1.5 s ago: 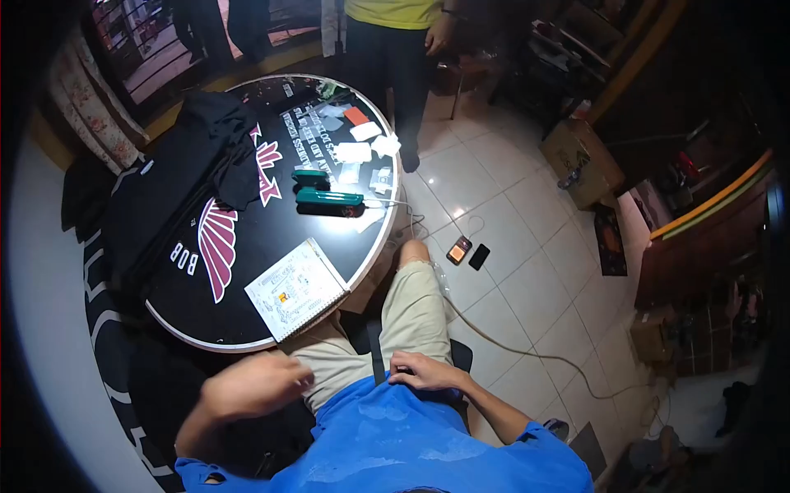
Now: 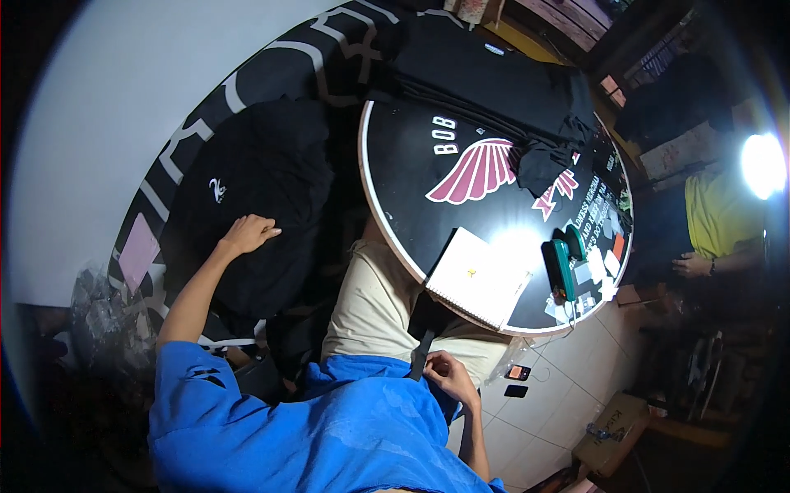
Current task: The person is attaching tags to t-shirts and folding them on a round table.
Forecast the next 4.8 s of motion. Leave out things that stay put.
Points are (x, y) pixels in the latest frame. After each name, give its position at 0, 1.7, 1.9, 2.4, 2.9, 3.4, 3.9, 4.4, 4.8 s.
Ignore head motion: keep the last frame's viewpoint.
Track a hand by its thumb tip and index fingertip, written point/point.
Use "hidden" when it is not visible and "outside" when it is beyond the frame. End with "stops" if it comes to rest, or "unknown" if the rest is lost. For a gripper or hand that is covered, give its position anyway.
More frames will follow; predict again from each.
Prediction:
black t-shirt with white logo: (257, 210) (335, 226) (365, 232) (360, 261) (456, 399) (419, 400) (414, 350) (466, 351) (512, 391)
left hand: (279, 229)/(264, 231) (334, 332)/(337, 335) (288, 236)/(289, 244) (246, 232)/(258, 205) (234, 211)/(246, 186) (410, 376)/(463, 366) (425, 320)/(425, 270) (474, 248)/(475, 229) (389, 176)/(399, 147)
right hand: (424, 370)/(427, 360) (363, 282)/(347, 275) (345, 289)/(353, 279) (306, 360)/(314, 314) (472, 451)/(504, 374) (445, 425)/(446, 379) (464, 395)/(468, 374) (580, 384)/(575, 374) (645, 423)/(649, 407)

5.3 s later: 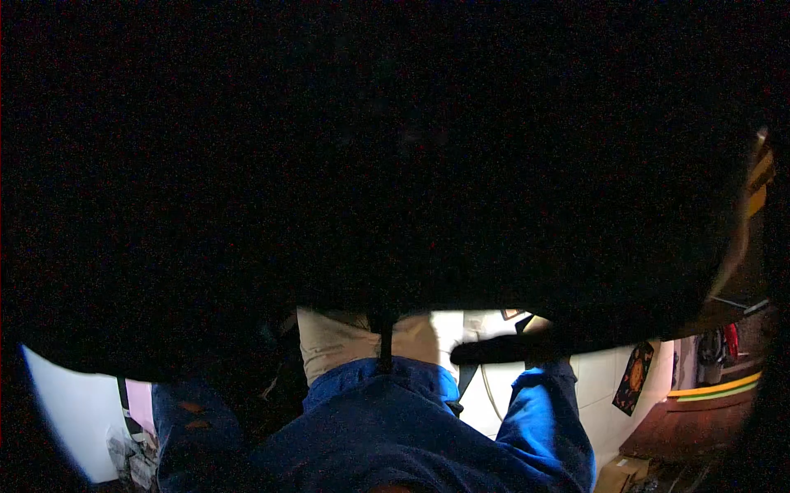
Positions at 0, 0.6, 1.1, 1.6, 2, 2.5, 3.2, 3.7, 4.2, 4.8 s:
black t-shirt with white logo: (389, 173) (378, 334) (378, 331) (373, 322) (373, 322) (385, 329) (373, 292) (364, 305) (377, 297) (391, 294)
left hand: (201, 89)/(263, 61) (325, 279)/(320, 278) (324, 278)/(319, 274) (187, 208)/(177, 174) (447, 392)/(458, 383) (316, 281)/(311, 275) (309, 225)/(306, 216) (354, 262)/(355, 242) (358, 264)/(355, 242) (323, 228)/(321, 215)
right hand: (662, 151)/(664, 123) (421, 259)/(426, 255) (407, 259)/(413, 255) (655, 275)/(662, 254) (577, 291)/(558, 277) (427, 272)/(441, 256) (443, 227)/(445, 208) (389, 269)/(389, 243) (382, 269)/(387, 242) (388, 240)/(398, 216)

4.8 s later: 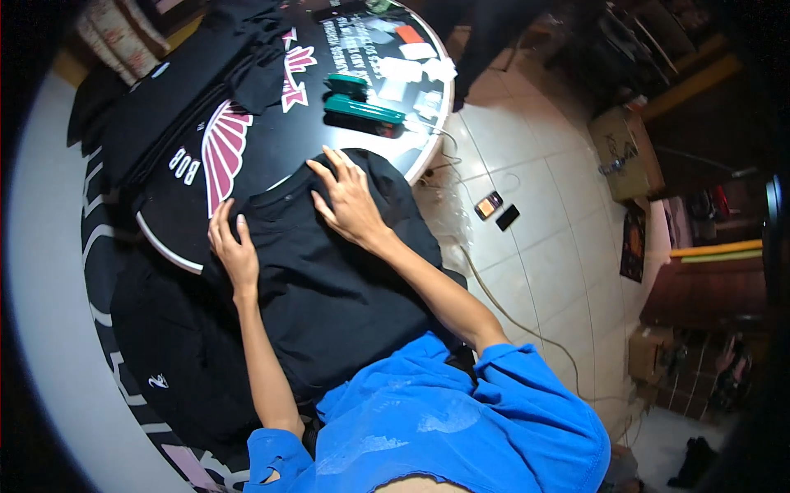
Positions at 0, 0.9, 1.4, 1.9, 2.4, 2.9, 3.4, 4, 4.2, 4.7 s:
black t-shirt with white logo: (333, 271) (329, 301) (313, 282) (321, 287) (326, 295) (325, 294) (323, 290) stops
left hand: (239, 216)/(232, 202) (231, 274)/(232, 269) (272, 232)/(264, 215) (293, 244)/(278, 217) (315, 258)/(306, 243) (313, 250)/(305, 232) (297, 235)/(284, 218) (296, 239)/(286, 218) (296, 239)/(290, 226) (301, 242)/(294, 234)
right hand: (314, 196)/(314, 163) (346, 228)/(357, 203) (321, 215)/(308, 198) (326, 240)/(311, 214) (325, 245)/(313, 232) (317, 231)/(300, 214) (311, 232)/(303, 205) (317, 230)/(314, 199) (317, 230)/(313, 198) (319, 224)/(297, 211)

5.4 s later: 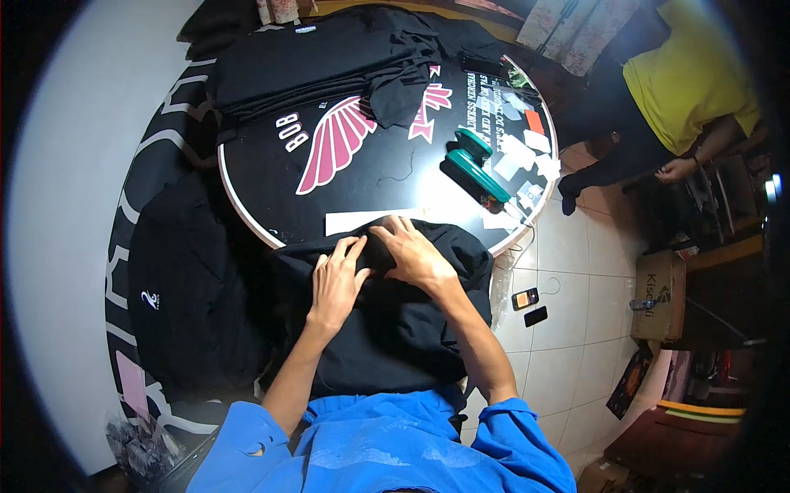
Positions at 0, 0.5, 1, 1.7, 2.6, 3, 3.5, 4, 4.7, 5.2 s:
black t-shirt with white logo: (385, 314) (387, 308) (377, 299) stops
left hand: (366, 270)/(362, 240) (367, 281)/(361, 228) (374, 159)/(376, 145) unknown
right hand: (388, 272)/(373, 228) (385, 279)/(369, 229) (380, 160)/(381, 150) (389, 167)/(395, 143) unknown

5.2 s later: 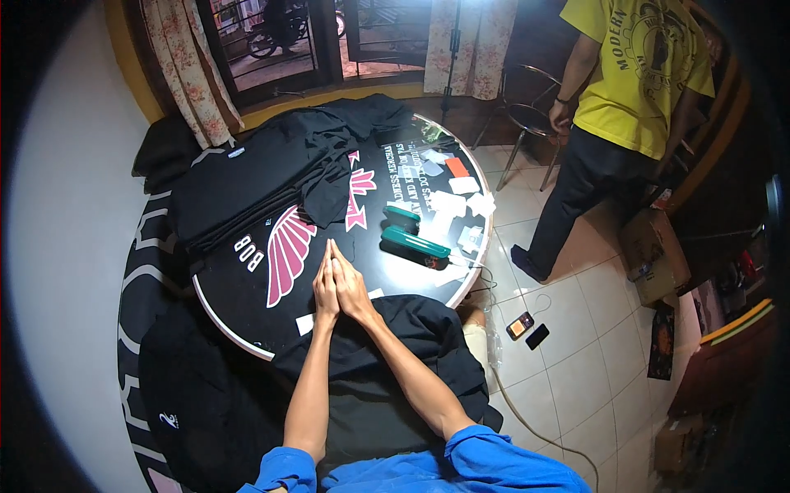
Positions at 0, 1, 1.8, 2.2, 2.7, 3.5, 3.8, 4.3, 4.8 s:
black t-shirt with white logo: (370, 377) (370, 377) (370, 377) (370, 377) (370, 377) (379, 381) (385, 387) (389, 404) (388, 406)
right hand: (335, 261)/(333, 242) (332, 261)/(332, 242) (332, 260)/(332, 242) (331, 262)/(331, 243) (333, 261)/(333, 241) (371, 302)/(373, 285) (385, 328)/(386, 320) (370, 387)/(369, 353) (361, 388)/(360, 354)

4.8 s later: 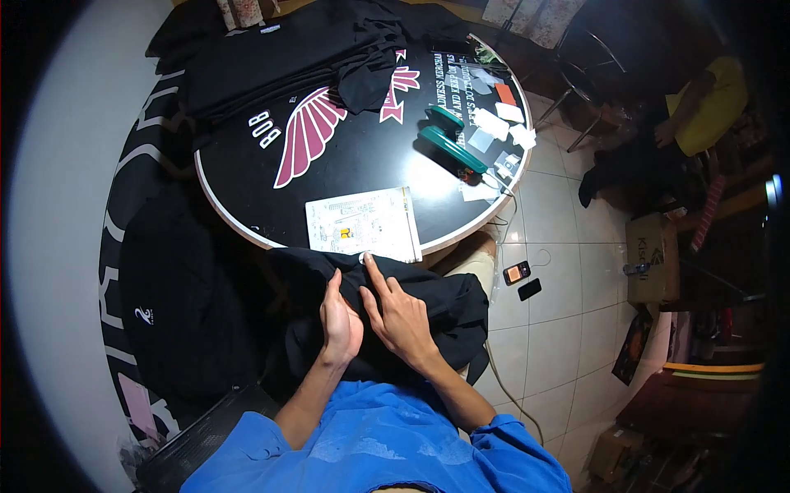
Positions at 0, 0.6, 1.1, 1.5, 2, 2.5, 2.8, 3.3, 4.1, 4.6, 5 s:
black t-shirt with white logo: (377, 320) (376, 319) (382, 320) (396, 321) (402, 317) (395, 323) (394, 322) (386, 321) (371, 305) (348, 305) (361, 306)
left hand: (334, 270)/(351, 260) (338, 271)/(350, 267) (336, 279)/(358, 265) (329, 276)/(353, 261) (330, 274)/(351, 258) (341, 274)/(361, 262) (343, 276)/(359, 262) (330, 270)/(349, 257) (334, 240)/(339, 241) (315, 223)/(309, 224) (317, 221)/(321, 231)
right hand: (363, 294)/(369, 255) (367, 290)/(369, 256) (368, 307)/(369, 272) (365, 295)/(373, 262) (372, 294)/(391, 252) (359, 303)/(376, 260) (366, 299)/(385, 255) (360, 289)/(368, 249) (382, 250)/(382, 244) (356, 250)/(381, 229) (384, 248)/(374, 240)

